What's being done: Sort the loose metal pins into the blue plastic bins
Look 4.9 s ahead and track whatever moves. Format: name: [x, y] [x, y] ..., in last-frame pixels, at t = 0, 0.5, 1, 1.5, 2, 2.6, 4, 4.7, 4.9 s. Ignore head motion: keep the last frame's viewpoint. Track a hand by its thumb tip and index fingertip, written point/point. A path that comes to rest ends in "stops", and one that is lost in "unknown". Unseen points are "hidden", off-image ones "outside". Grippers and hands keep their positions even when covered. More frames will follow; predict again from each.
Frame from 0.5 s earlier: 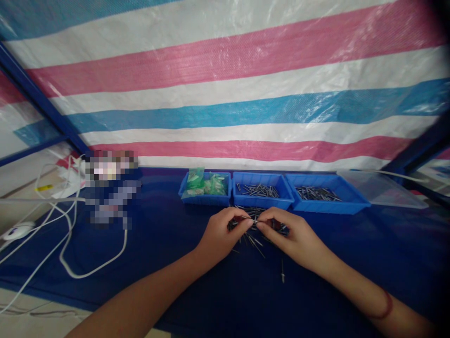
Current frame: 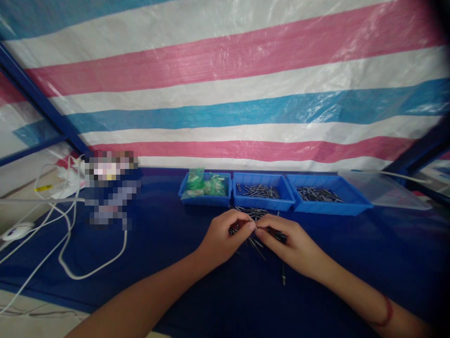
metal pin: [255, 227] [255, 228] [314, 188] hidden hidden hidden hidden hidden hidden
metal pin: hidden hidden hidden hidden hidden hidden [256, 224] [320, 190] hidden
left hand: [253, 225]/[253, 227] [253, 226]/[254, 227] [265, 258]/[263, 233] [259, 250]/[257, 246] [260, 254]/[258, 248] [262, 245]/[261, 243] [255, 230]/[256, 229] [265, 256]/[262, 230] [259, 252]/[260, 230]
right hand: [258, 232]/[255, 238] [257, 231]/[255, 234] [316, 189]/[317, 191] [315, 188]/[318, 192] [274, 222]/[273, 225] [266, 237]/[261, 239] [260, 226]/[259, 227] [324, 190]/[330, 194] [329, 189]/[335, 192]

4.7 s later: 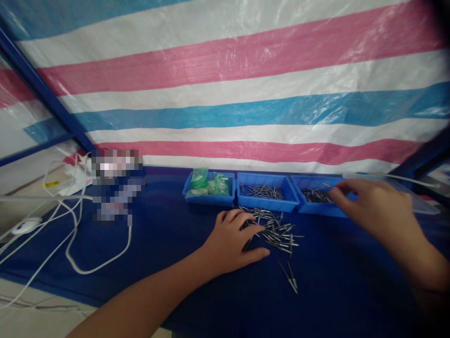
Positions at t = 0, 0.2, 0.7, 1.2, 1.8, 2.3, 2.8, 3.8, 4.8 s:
metal pin: hidden hidden hidden [259, 230] [261, 220] [259, 227] [261, 224] hidden hidden
left hand: [269, 255]/[266, 230] [263, 251]/[264, 230] [254, 237]/[254, 233] [256, 238]/[257, 229] [257, 226]/[262, 222] [257, 224]/[255, 221] [259, 225]/[261, 224] [265, 247]/[268, 236] [261, 238]/[265, 236]
right hand: [330, 191]/[335, 195] [334, 191]/[341, 194] [265, 237]/[261, 233] [266, 231]/[262, 234] [267, 225]/[264, 224] [259, 233]/[258, 231] [263, 231]/[259, 228] [332, 196]/[337, 198] [267, 239]/[267, 240]

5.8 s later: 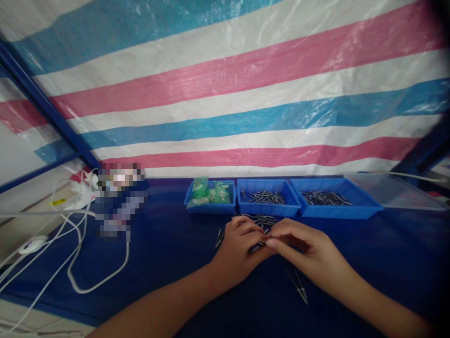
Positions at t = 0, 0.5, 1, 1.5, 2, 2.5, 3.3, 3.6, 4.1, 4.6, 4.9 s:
metal pin: [266, 239] [263, 231] [333, 189] hidden hidden hidden hidden hidden hidden hidden hidden
metal pin: hidden hidden hidden hidden hidden hidden [254, 231] [253, 231] [253, 229] [273, 206] hidden
pile of loose metal pins: [264, 231] [264, 231] [264, 231] [256, 234] [259, 234] [249, 233] stops
left hand: [278, 252]/[273, 246] [259, 234]/[259, 232] [257, 239]/[258, 230] [263, 285]/[250, 229] [280, 295]/[261, 228] [259, 254]/[257, 231] [253, 231]/[253, 228] [251, 229]/[252, 230] [249, 227]/[253, 227] [253, 233]/[257, 224] [260, 257]/[258, 232]
right hand: [269, 243]/[269, 246] [271, 236]/[266, 239] [336, 185]/[341, 188] [313, 293]/[285, 230] [277, 257]/[269, 242] [262, 243]/[261, 248] [253, 238]/[247, 240] [253, 238]/[247, 239] [255, 235]/[254, 237] [285, 207]/[283, 208] [305, 192]/[306, 188]

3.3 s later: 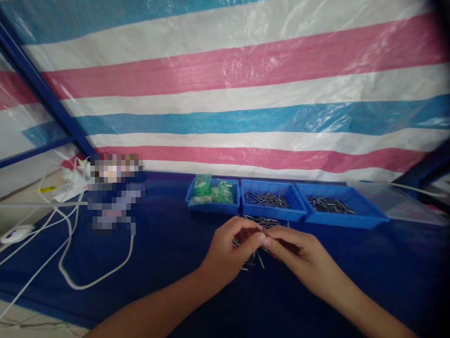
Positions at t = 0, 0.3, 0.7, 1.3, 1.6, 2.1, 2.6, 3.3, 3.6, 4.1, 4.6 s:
metal pin: [264, 236] [262, 236] [262, 234] [286, 211] hidden hidden hidden hidden hidden hidden hidden
metal pin: hidden hidden hidden hidden hidden hidden [261, 242] [266, 235] [267, 233] [298, 197] hidden
left hand: [263, 236]/[262, 233] [261, 234]/[261, 235] [258, 232]/[261, 232] [263, 238]/[266, 229] [266, 262]/[264, 236] [259, 249]/[257, 248] [259, 237]/[261, 241] [266, 243]/[269, 245] [265, 240]/[264, 242] [265, 248]/[262, 229] [259, 249]/[259, 247]
right hand: [263, 243]/[255, 244] [263, 244]/[255, 244] [264, 240]/[262, 242] [300, 214]/[297, 214] [316, 198]/[317, 194] [269, 249]/[265, 253] [263, 248]/[255, 242] [270, 236]/[267, 237] [272, 235]/[268, 235] [308, 206]/[304, 206] [315, 203]/[315, 203]

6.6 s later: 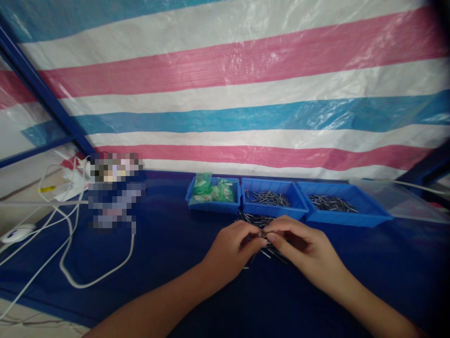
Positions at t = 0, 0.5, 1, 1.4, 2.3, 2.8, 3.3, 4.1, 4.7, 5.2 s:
metal pin: [265, 235] [278, 213] hidden hidden hidden hidden hidden hidden hidden hidden
metal pin: hidden hidden hidden hidden [260, 232] [263, 231] [278, 218] hidden hidden hidden
left hand: [267, 242]/[264, 242] [265, 240]/[261, 231] [265, 258]/[262, 240] [259, 247]/[258, 243] [259, 234]/[260, 229] [260, 232]/[262, 233] [264, 242]/[263, 230] [259, 274]/[258, 272] [257, 232]/[262, 234] [263, 239]/[265, 247]
right hand: [270, 238]/[265, 237] [289, 218]/[285, 219] [329, 199]/[331, 203] [282, 225]/[279, 224] [266, 239]/[259, 239] [267, 237]/[261, 239] [287, 220]/[285, 221] [286, 223]/[280, 218] [266, 243]/[259, 245] [273, 232]/[272, 235]

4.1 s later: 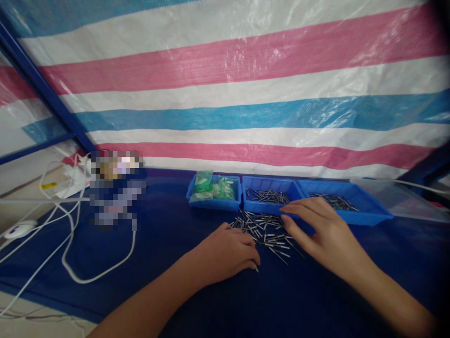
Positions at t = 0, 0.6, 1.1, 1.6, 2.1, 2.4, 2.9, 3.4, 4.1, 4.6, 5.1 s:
metal pin: hidden [260, 228] [268, 228] [268, 227] [315, 189] hidden hidden hidden hidden hidden hidden
left hand: [259, 271]/[258, 269] [258, 229]/[263, 231] [264, 236]/[266, 243] [263, 233]/[262, 234] [259, 283]/[258, 239] [253, 263]/[257, 246] [256, 252]/[256, 247] [266, 244]/[266, 244] [263, 235]/[264, 239] [262, 234]/[263, 243] [258, 228]/[258, 229]
right hand: [287, 220]/[281, 215] [267, 239]/[260, 242] [274, 229]/[273, 232] [275, 231]/[271, 230] [327, 198]/[324, 199] [338, 196]/[344, 194] [278, 229]/[271, 218] [265, 249]/[259, 249] [273, 230]/[269, 230] [271, 231]/[269, 230] [269, 231]/[266, 232]

